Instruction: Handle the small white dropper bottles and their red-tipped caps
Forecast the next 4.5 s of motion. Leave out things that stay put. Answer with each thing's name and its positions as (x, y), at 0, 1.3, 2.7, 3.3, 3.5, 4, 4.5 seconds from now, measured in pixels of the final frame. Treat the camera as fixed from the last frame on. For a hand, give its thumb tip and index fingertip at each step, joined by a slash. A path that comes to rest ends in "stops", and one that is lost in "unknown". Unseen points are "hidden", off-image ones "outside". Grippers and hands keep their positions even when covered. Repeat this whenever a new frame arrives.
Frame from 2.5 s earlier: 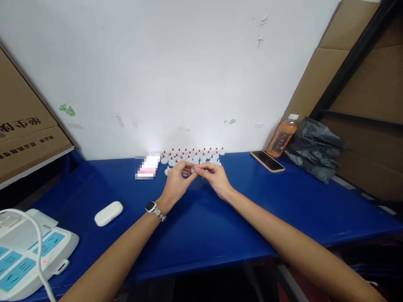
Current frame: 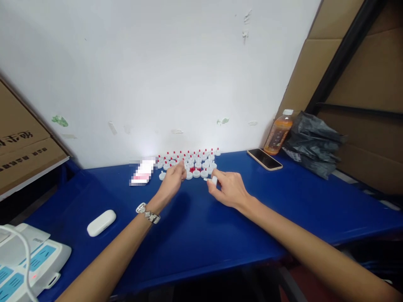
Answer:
white dropper nozzle cap: (213, 180) (168, 178) hidden hidden hidden hidden hidden
white dropper nozzle cap: hidden hidden (166, 163) (179, 179) (180, 179) (188, 184) (191, 187)
small red tip cap: hidden hidden (167, 156) (181, 173) (184, 174) hidden hidden
left hand: (187, 160)/(183, 176) (174, 180)/(175, 175) (158, 170)/(161, 174) (186, 183)/(181, 182) (186, 186)/(182, 183) (183, 184)/(183, 191) (187, 180)/(185, 191)
right hand: (207, 180)/(213, 183) (166, 174)/(172, 173) (167, 156)/(171, 159) (180, 176)/(182, 178) (180, 178)/(177, 181) (184, 189)/(176, 175) (186, 194)/(186, 190)

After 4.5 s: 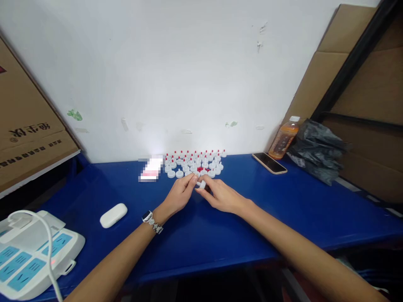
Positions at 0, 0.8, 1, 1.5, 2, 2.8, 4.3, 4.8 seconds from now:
white dropper nozzle cap: (202, 185) (224, 172) (213, 174) (176, 164) hidden hidden hidden hidden
white dropper nozzle cap: hidden hidden hidden hidden (172, 164) (201, 177) (219, 169) (212, 174)
small red tip cap: hidden hidden hidden hidden (171, 158) (197, 170) hidden hidden
left hand: (198, 178)/(195, 189) (203, 160)/(201, 161) (190, 168)/(189, 172) (169, 172)/(168, 177) (171, 175)/(170, 180) (186, 175)/(188, 174) (201, 156)/(199, 162) (183, 164)/(181, 170)
right hand: (197, 191)/(197, 188) (219, 170)/(216, 176) (213, 171)/(211, 173) (178, 163)/(176, 164) (172, 163)/(174, 161) (196, 167)/(197, 168) (219, 163)/(220, 171) (212, 169)/(210, 172)

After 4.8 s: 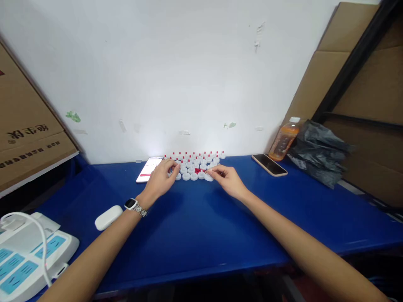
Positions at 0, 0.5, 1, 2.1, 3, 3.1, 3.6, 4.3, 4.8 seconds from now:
white dropper nozzle cap: (208, 176) (169, 164) (170, 165) hidden hidden hidden hidden hidden hidden
white dropper nozzle cap: hidden hidden hidden (173, 160) (195, 188) (196, 186) (212, 163) (204, 177) (219, 168)
small red tip cap: hidden hidden hidden (174, 155) (189, 182) hidden hidden hidden hidden
left hand: (179, 166)/(178, 172) (163, 169)/(162, 176) (160, 167)/(160, 174) (160, 166)/(161, 171) (190, 183)/(191, 191) (191, 179)/(193, 188) (207, 155)/(205, 169) (198, 168)/(196, 178) (204, 161)/(202, 162)
right hand: (209, 171)/(207, 174) (172, 162)/(172, 162) (171, 164)/(170, 164) (173, 155)/(175, 156) (186, 175)/(193, 187) (189, 174)/(194, 184) (209, 160)/(210, 164) (204, 169)/(207, 174) (216, 162)/(218, 167)

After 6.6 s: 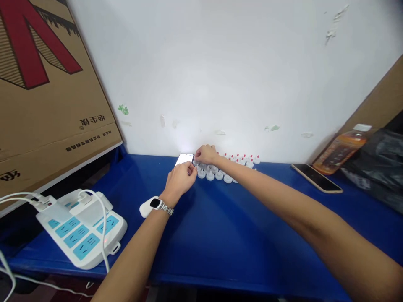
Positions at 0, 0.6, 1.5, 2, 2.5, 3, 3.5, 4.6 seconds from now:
white dropper nozzle cap: hidden (198, 157) (233, 176) (250, 188) (251, 185) (277, 172) (261, 172) (206, 160)
small red tip cap: hidden (198, 150) (235, 169) hidden hidden hidden hidden hidden
left hand: (196, 169)/(194, 174) (202, 173)/(200, 178) (238, 179)/(233, 174) (246, 182)/(241, 189) (251, 184)/(245, 192) (228, 158)/(223, 170) (238, 162)/(233, 168) (221, 189)/(214, 195)
right hand: (197, 159)/(196, 160) (197, 153)/(198, 154) (238, 172)/(235, 171) (245, 189)/(247, 191) (251, 176)/(248, 185) (275, 166)/(270, 172) (260, 169)/(253, 170) (210, 156)/(209, 158)

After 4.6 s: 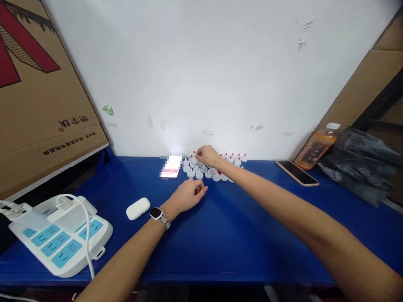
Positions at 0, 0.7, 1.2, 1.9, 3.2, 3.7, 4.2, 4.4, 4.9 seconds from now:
white dropper nozzle cap: hidden hidden hidden (197, 163) (223, 172) (229, 179) (239, 175) (260, 174) (243, 175)
small red tip cap: hidden hidden hidden (197, 157) (227, 167) hidden hidden hidden hidden
left hand: (208, 188)/(202, 194) (208, 187)/(202, 194) (208, 188)/(202, 194) (208, 188)/(202, 194) (227, 175)/(222, 173) (227, 180)/(227, 178) (221, 170)/(219, 182) (220, 161)/(217, 170) (225, 168)/(222, 171)
right hand: (198, 157)/(197, 159) (195, 157)/(193, 159) (196, 159)/(194, 161) (197, 161)/(196, 162) (225, 170)/(226, 172) (227, 173)/(225, 179) (239, 167)/(234, 170) (258, 156)/(256, 163) (242, 167)/(238, 175)

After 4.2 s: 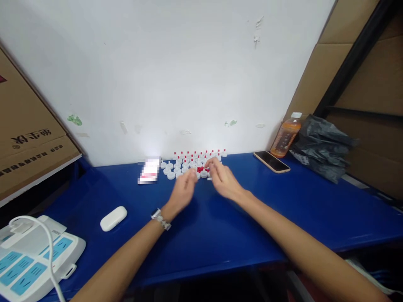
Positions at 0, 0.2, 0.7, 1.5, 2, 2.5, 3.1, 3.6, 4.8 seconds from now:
white dropper nozzle cap: (211, 172) (231, 168) (216, 171) (168, 157) (173, 157) hidden hidden hidden hidden
white dropper nozzle cap: hidden hidden hidden hidden hidden hidden (180, 154) (206, 177) (213, 167)
small red tip cap: hidden hidden hidden hidden hidden hidden (179, 149) (201, 171) (204, 168)
left hand: (193, 169)/(193, 181) (193, 161)/(192, 169) (199, 166)/(198, 170) (187, 184)/(184, 191) (188, 185)/(186, 192) (187, 184)/(185, 191) (178, 173)/(180, 180) (201, 174)/(202, 173) (205, 173)/(204, 182)
right hand: (210, 165)/(206, 167) (228, 152)/(228, 158) (214, 163)/(212, 172) (170, 154)/(169, 154) (174, 151)/(176, 148) (174, 155)/(176, 148) (181, 148)/(183, 150) (202, 167)/(199, 171) (210, 165)/(208, 169)

